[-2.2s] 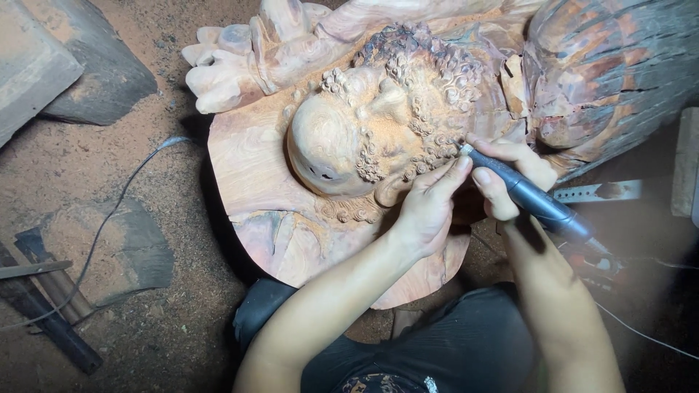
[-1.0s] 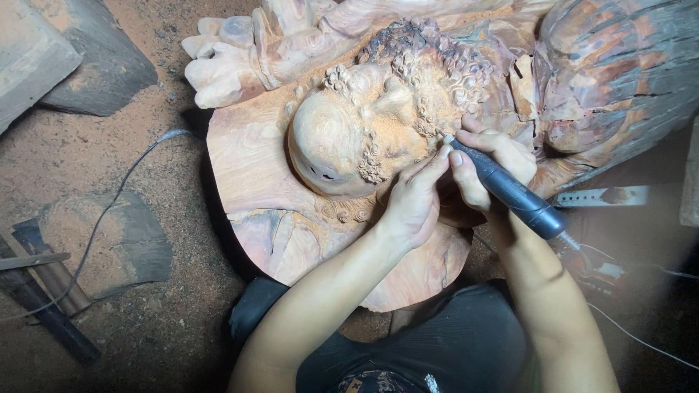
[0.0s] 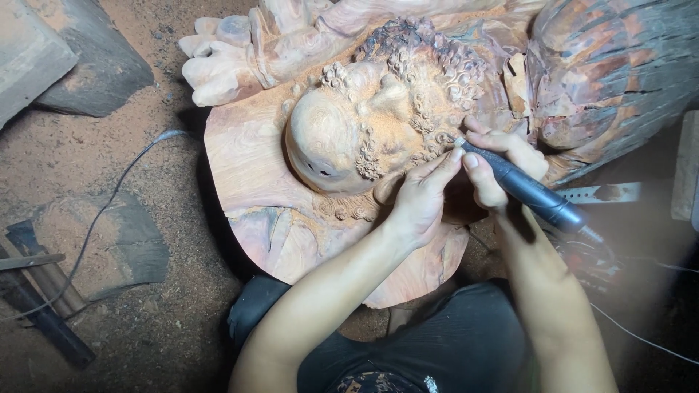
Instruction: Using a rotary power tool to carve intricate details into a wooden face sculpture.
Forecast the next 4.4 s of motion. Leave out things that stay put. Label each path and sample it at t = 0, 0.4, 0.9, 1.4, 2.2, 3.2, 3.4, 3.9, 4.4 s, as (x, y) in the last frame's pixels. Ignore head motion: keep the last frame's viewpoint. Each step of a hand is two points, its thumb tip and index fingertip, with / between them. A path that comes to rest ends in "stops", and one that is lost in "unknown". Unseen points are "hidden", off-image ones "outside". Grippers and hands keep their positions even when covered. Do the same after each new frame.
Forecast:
dark blue rotary carving tool: (522, 187) (515, 174) (511, 178) (508, 184) (510, 180) (531, 160) (525, 164) (520, 166) (527, 167)
left hand: (463, 148)/(473, 146) (457, 136)/(466, 130) (455, 134)/(463, 129) (451, 139)/(460, 135) (454, 137)/(463, 134) (458, 137)/(469, 130) (455, 136)/(466, 129) (447, 136)/(462, 132) (461, 134)/(470, 130)
right hand: (467, 151)/(471, 137) (458, 137)/(464, 120) (458, 136)/(462, 121) (454, 141)/(458, 130) (455, 136)/(461, 122) (464, 136)/(464, 122) (459, 139)/(461, 123) (455, 134)/(458, 119) (470, 132)/(471, 116)

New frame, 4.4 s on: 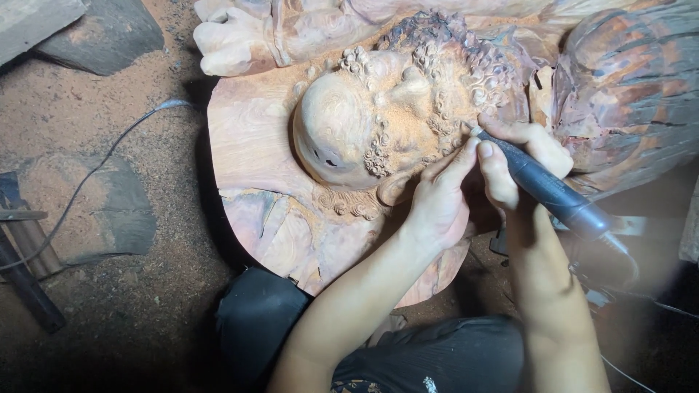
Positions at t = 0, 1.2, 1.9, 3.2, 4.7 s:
dark blue rotary carving tool: (541, 183) (537, 186) (527, 186) (544, 181) (550, 190)

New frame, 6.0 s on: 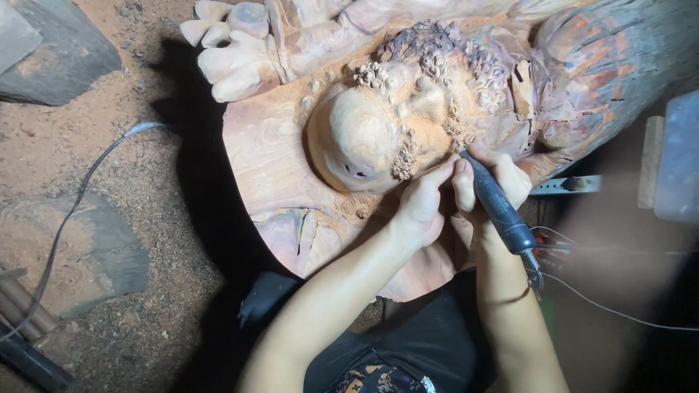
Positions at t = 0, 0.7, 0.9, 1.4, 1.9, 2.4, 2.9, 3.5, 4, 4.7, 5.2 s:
dark blue rotary carving tool: (496, 202) (485, 207) (484, 208) (486, 208) (485, 208) (485, 204) (493, 211) (490, 204) (493, 211) (488, 211) (529, 197)
left hand: (456, 155)/(464, 157) (454, 152)/(459, 162) (454, 151)/(458, 161) (452, 155)/(458, 162) (454, 152)/(458, 164) (449, 148)/(451, 164) (463, 148)/(467, 163) (456, 146)/(462, 161) (459, 156)/(463, 166) (452, 151)/(454, 163) (469, 165)/(475, 174)
right hand: (462, 157)/(471, 143) (454, 156)/(467, 149) (454, 156)/(465, 150) (455, 155)/(466, 149) (453, 162)/(466, 154) (450, 159)/(463, 151) (463, 162)/(474, 154) (462, 157)/(474, 148) (460, 163)/(471, 156) (455, 163)/(466, 155) (485, 161)/(487, 150)

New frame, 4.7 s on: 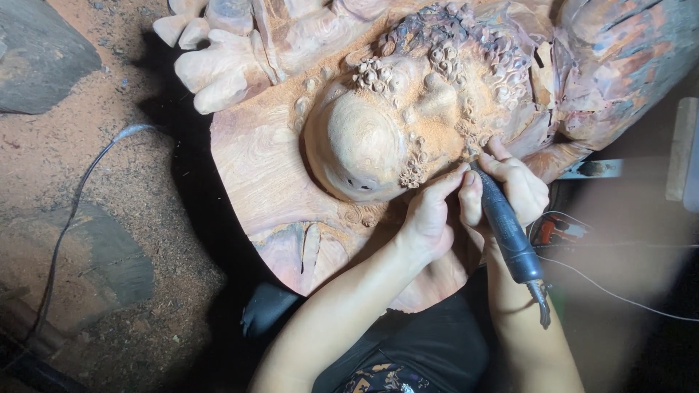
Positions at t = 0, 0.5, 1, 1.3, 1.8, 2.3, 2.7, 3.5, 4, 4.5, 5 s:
dark blue rotary carving tool: (506, 224) (553, 209) (543, 205) (550, 205) (557, 215) (561, 206) (497, 246) (479, 235) stops
left hand: (464, 156)/(467, 170) (484, 171)/(491, 182) (478, 164)/(489, 159) (482, 164)/(493, 167) (492, 173)/(502, 166) (487, 178)/(502, 172) (480, 186)/(485, 182) (463, 174)/(462, 188) stops
right hand: (469, 172)/(481, 161) (503, 170)/(505, 155) (496, 162)/(498, 149) (502, 164)/(501, 148) (511, 171)/(513, 155) (499, 169)/(500, 157) (474, 196)/(495, 183) (466, 184)/(479, 175) stops

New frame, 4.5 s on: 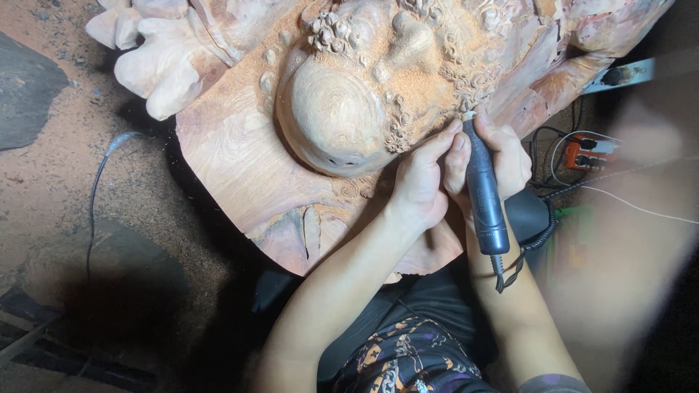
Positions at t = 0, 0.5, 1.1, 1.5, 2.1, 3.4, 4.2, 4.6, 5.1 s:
dark blue rotary carving tool: (483, 186) (482, 186) (480, 184) (484, 186) (489, 189) (514, 180) (514, 175) (516, 172) (518, 170)
left hand: (457, 121)/(459, 135) (456, 122)/(460, 133) (455, 120)/(457, 135) (455, 122)/(457, 138) (459, 119)/(466, 129) (461, 124)/(474, 125) (463, 115)/(473, 119) (460, 114)/(472, 114) (469, 114)/(478, 114)
right hand: (461, 132)/(476, 116) (460, 133)/(476, 116) (457, 135)/(474, 117) (459, 135)/(475, 117) (468, 139)/(484, 124) (470, 127)/(482, 110) (470, 121)/(484, 99) (469, 118)/(485, 98) (478, 117)/(490, 95)

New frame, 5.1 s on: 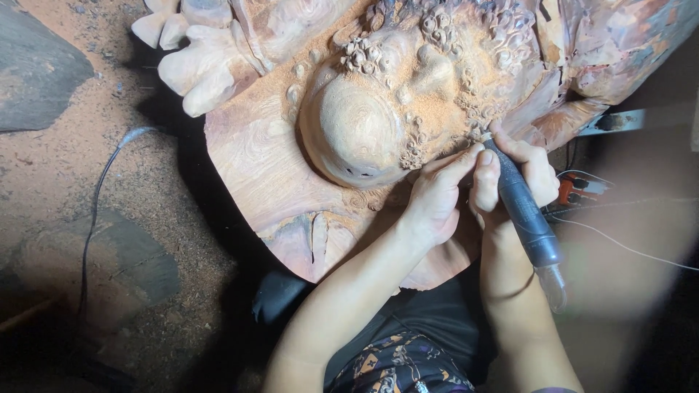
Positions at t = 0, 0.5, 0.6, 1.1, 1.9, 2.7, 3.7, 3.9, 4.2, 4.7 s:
dark blue rotary carving tool: (521, 201) (520, 202) (527, 203) (530, 217) (549, 185) (551, 184) (559, 203) (561, 189) (571, 180) (553, 249)
left hand: (479, 145)/(487, 146) (479, 147)/(487, 146) (484, 147)/(491, 144) (495, 160)/(500, 156) (500, 142)/(500, 132) (501, 142)/(503, 134) (529, 155)/(527, 145) (521, 147)/(516, 137) (526, 147)/(524, 135) (518, 199)/(525, 199)
right hand: (488, 148)/(500, 130) (489, 149)/(501, 132) (493, 150)/(504, 134) (500, 156)/(514, 144) (508, 147)/(513, 126) (513, 146)/(515, 128) (534, 162)/(541, 146) (529, 156)/(528, 136) (541, 157)/(535, 133) (519, 224)/(530, 196)

